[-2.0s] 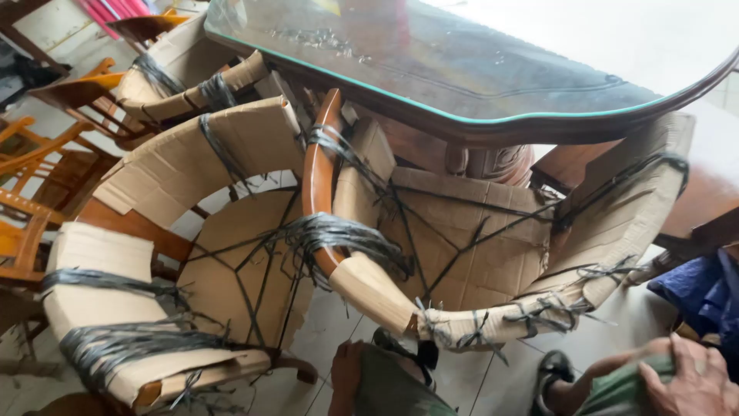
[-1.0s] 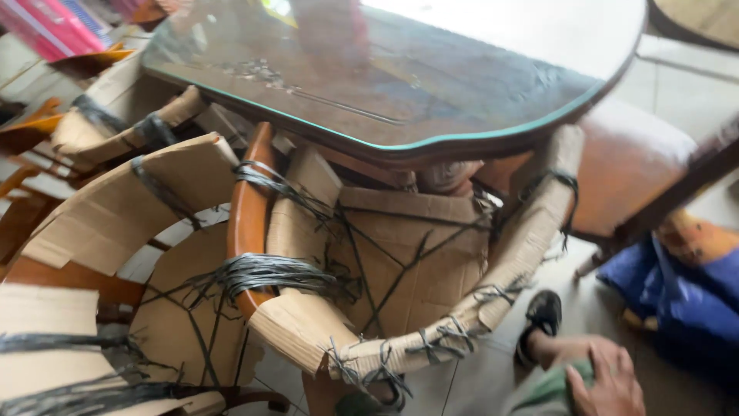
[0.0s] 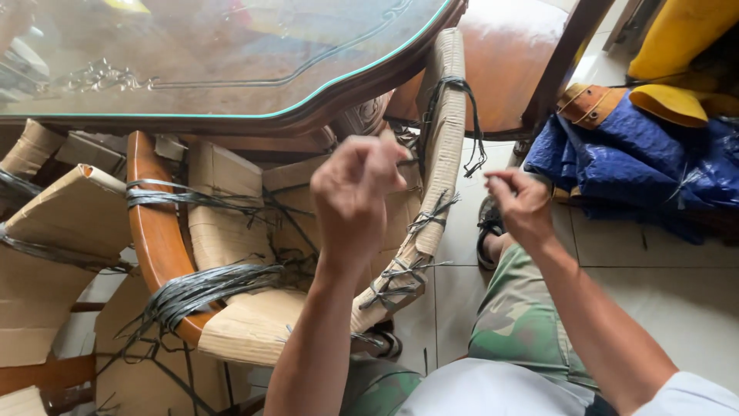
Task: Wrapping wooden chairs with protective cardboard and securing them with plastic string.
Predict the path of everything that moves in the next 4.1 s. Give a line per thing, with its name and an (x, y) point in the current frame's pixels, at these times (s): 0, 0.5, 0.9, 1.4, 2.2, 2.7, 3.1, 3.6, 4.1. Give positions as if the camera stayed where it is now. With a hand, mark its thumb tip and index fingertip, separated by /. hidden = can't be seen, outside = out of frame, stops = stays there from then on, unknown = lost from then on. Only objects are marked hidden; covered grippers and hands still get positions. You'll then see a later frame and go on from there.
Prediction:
black plastic string: (455, 88) (455, 88) (453, 77) (399, 72) (346, 160) (358, 155) (398, 141) (397, 184) (449, 190)
left hand: (393, 149)/(406, 159) (386, 138)/(395, 150) (390, 138)/(398, 152) (408, 146)/(399, 113) (387, 129)/(404, 133) (298, 145)/(322, 138) (359, 142)/(321, 135) (462, 180)/(447, 200) (373, 152)/(366, 177)
right hand: (491, 181)/(485, 172) (486, 164)/(485, 153) (467, 156)/(471, 147) (496, 125)/(488, 133) (471, 179)/(470, 186) (548, 142)/(536, 153) (553, 159)/(541, 172) (544, 166)/(535, 182) (614, 206)/(601, 217)

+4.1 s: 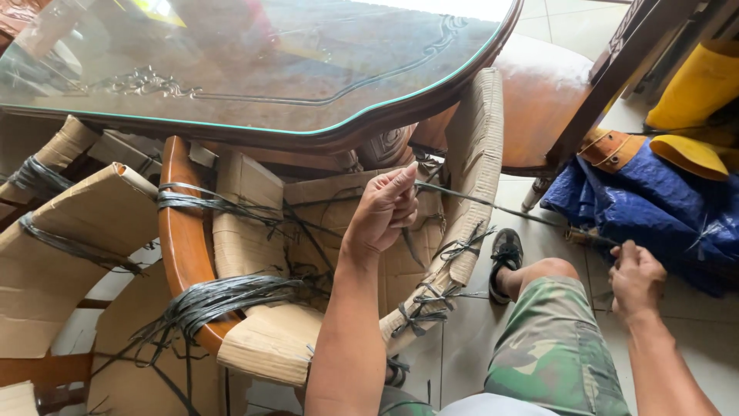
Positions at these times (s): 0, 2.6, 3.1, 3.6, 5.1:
black plastic string: (508, 210) (625, 135) (599, 146) (490, 139) (426, 133)
left hand: (409, 170)/(399, 194) (496, 204)/(489, 218) (502, 225)/(496, 231) (431, 201)/(434, 212) (433, 161)/(442, 174)
right hand: (629, 242)/(615, 252) (635, 368)/(648, 355) (517, 253)/(510, 238) (515, 204)/(513, 209) (484, 182)/(484, 191)

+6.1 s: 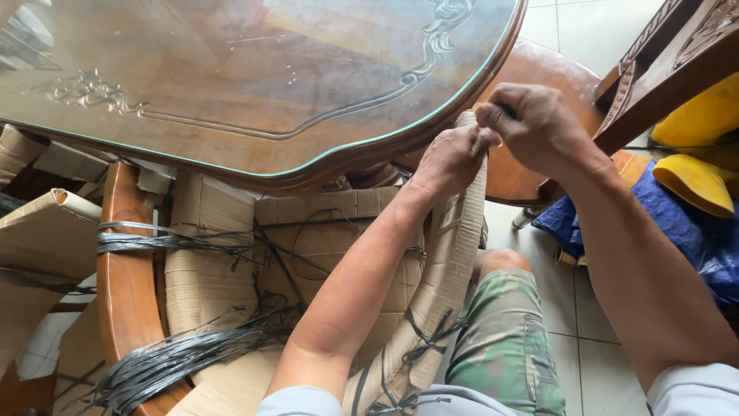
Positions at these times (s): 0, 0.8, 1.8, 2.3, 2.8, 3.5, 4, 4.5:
black plastic string: (480, 125) (491, 116) (509, 116) (483, 140) (463, 144) (478, 140) (480, 144) (504, 133)
left hand: (494, 127)/(484, 149) (479, 117)/(492, 137) (482, 131)/(484, 133) (480, 123)/(478, 135) (468, 116)/(466, 138) (478, 154)/(466, 143) (463, 145)/(449, 151) (487, 137)/(487, 132)
right hand: (483, 100)/(487, 121) (519, 81)/(512, 90) (592, 57)/(583, 66) (487, 130)/(484, 107) (470, 137)/(472, 141) (480, 136)/(477, 139) (506, 153)/(501, 159) (557, 121)/(550, 133)

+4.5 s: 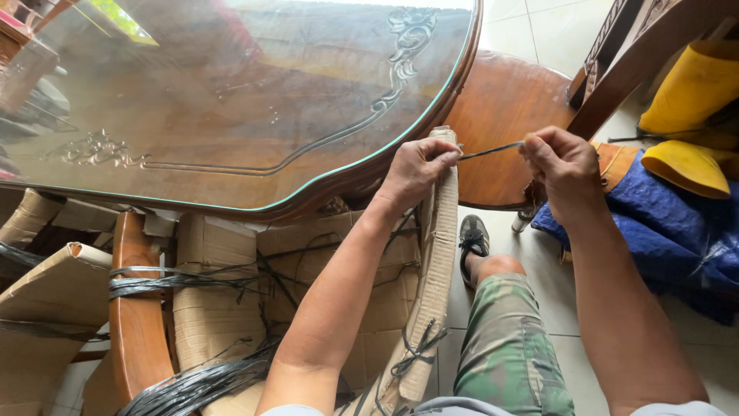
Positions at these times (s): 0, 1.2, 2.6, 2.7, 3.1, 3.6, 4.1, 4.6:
black plastic string: (476, 154) (429, 139) (440, 151) (441, 148) (443, 152) stops
left hand: (460, 159)/(460, 154) (457, 148)/(455, 153) (445, 160)/(439, 118) (443, 158)/(435, 118) (440, 153)/(436, 128) (441, 154)/(437, 152) (449, 161)/(438, 156) (443, 160)/(438, 157)
right hand: (524, 139)/(519, 150) (461, 143)/(456, 151) (449, 149)/(441, 142) (451, 147)/(444, 142) (453, 147)/(448, 150) stops

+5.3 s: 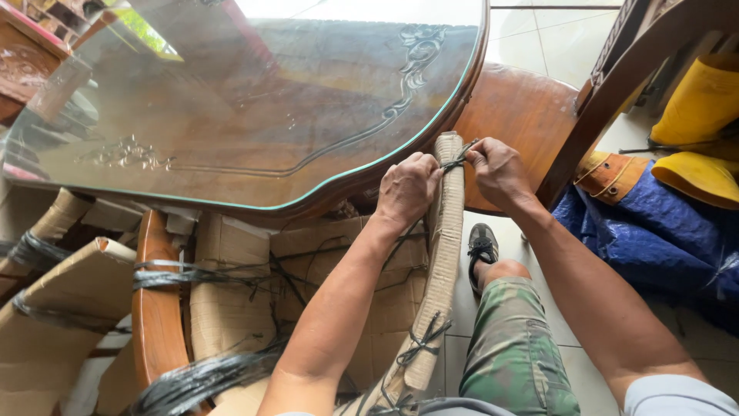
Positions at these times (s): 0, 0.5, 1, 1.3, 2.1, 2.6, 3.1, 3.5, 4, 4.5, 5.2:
black plastic string: (453, 163) (436, 150) stops
black plastic string: hidden hidden (299, 334) (313, 326) (297, 262) (292, 221) (273, 238) (271, 213) (288, 210) (298, 215) (296, 229)
left hand: (439, 173)/(432, 175) (307, 288)/(305, 297) (289, 347)/(273, 338) (305, 321)/(302, 319) (269, 286)/(274, 285) (245, 265)/(253, 277) (266, 262)/(231, 226) (235, 241)/(248, 254) (253, 247)/(263, 256) (277, 253)/(287, 255) (283, 246)/(296, 249)
right hand: (466, 154)/(466, 157) (418, 211)/(413, 209) (437, 208)/(424, 199) (434, 201)/(419, 198) (330, 251)/(310, 227) (332, 153)/(346, 163) (290, 229)/(295, 223) (302, 186)/(311, 198) (321, 155)/(324, 177) (322, 158)/(326, 174) (305, 212)/(311, 215)

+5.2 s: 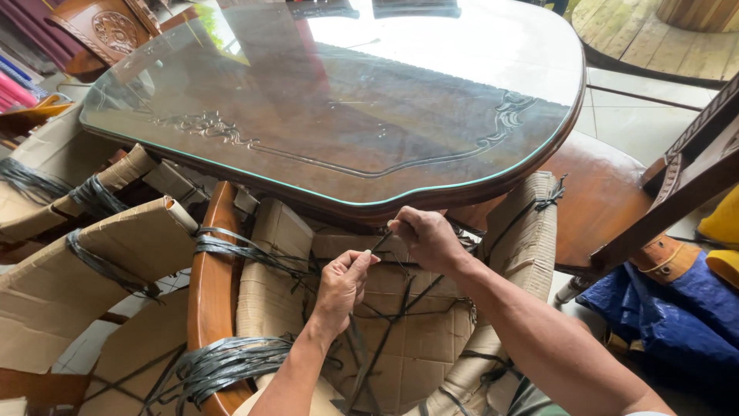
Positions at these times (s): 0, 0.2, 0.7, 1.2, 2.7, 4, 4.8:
black plastic string: (381, 240) (384, 241) (403, 255) (450, 288) (538, 284) (547, 265) (539, 256)
left hand: (369, 253)/(377, 259) (372, 255)/(377, 254) (386, 275)/(390, 276) (425, 297)/(424, 297) (498, 243)/(509, 251) (546, 265)/(547, 260) (536, 256)/(535, 267)
right hand: (394, 227)/(397, 231) (398, 221)/(402, 224) (430, 207)/(425, 206) (552, 288)/(547, 285) (581, 284)/(577, 291) (566, 256)/(565, 260) (549, 251)/(551, 251)

